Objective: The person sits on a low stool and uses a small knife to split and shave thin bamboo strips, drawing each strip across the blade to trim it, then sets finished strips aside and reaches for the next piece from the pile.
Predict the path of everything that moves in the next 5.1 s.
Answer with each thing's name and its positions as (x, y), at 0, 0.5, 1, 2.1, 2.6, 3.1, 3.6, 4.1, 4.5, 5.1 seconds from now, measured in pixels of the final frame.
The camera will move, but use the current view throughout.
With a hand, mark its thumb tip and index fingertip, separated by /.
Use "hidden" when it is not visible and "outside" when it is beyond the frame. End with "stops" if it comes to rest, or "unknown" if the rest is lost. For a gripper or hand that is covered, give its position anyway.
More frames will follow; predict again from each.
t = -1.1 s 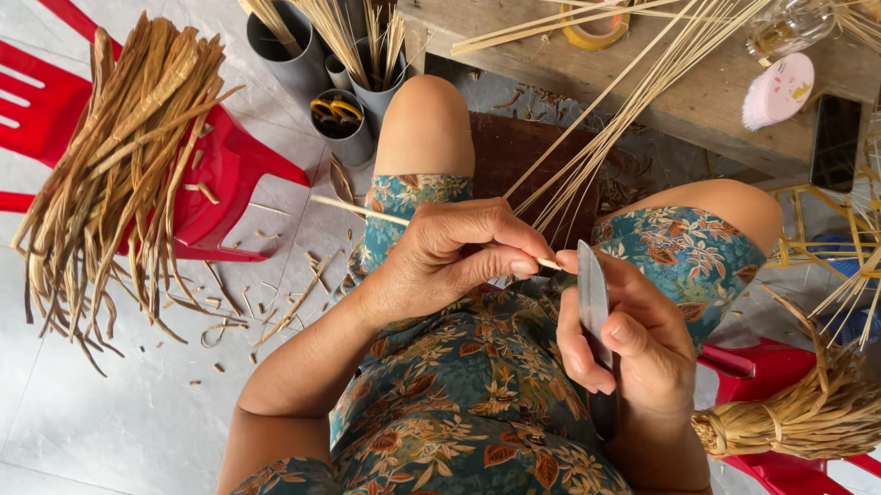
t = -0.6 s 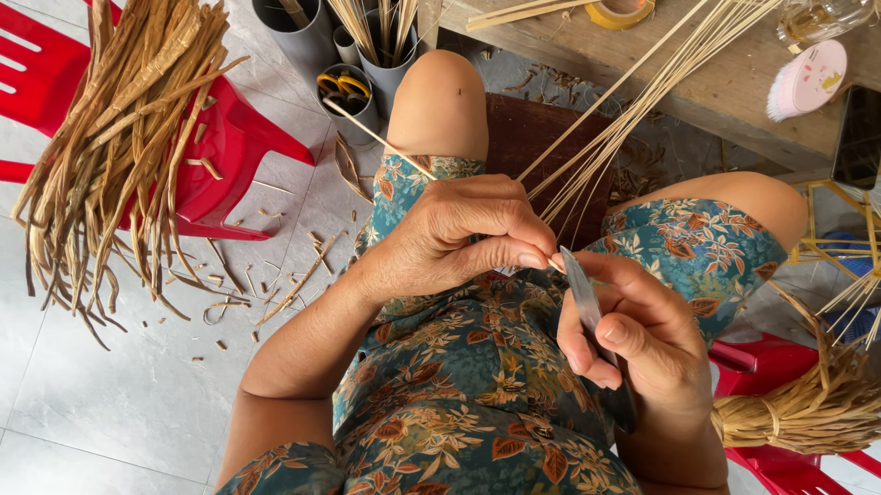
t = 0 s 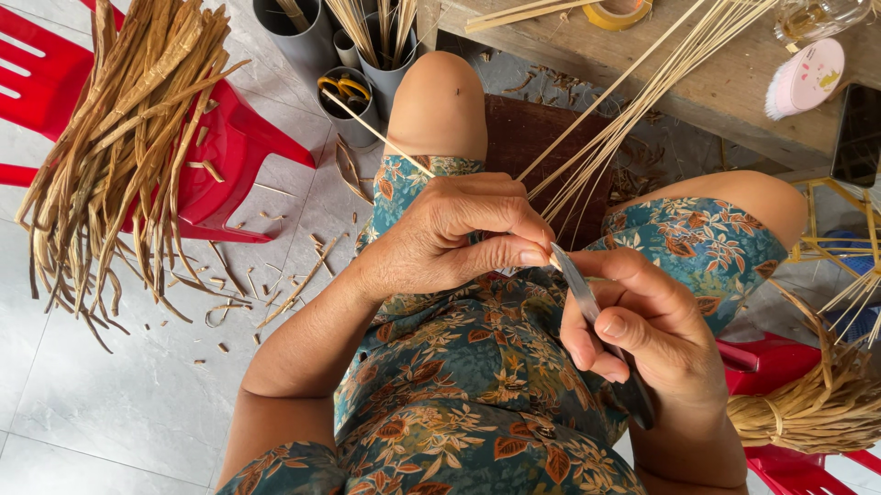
thin bamboo strip: (429, 173) (425, 174) (427, 178) (430, 176) (429, 172) (427, 176) (419, 180) (422, 181) (421, 183) (423, 202)
right hand: (612, 312)/(568, 259) (610, 310)/(564, 264) (613, 308)/(567, 264) (619, 314)/(576, 266) (622, 314)/(580, 267) (620, 313)/(580, 274) (613, 309)/(576, 274) (610, 303)/(576, 266) (610, 298)/(578, 270) (609, 310)/(577, 274)

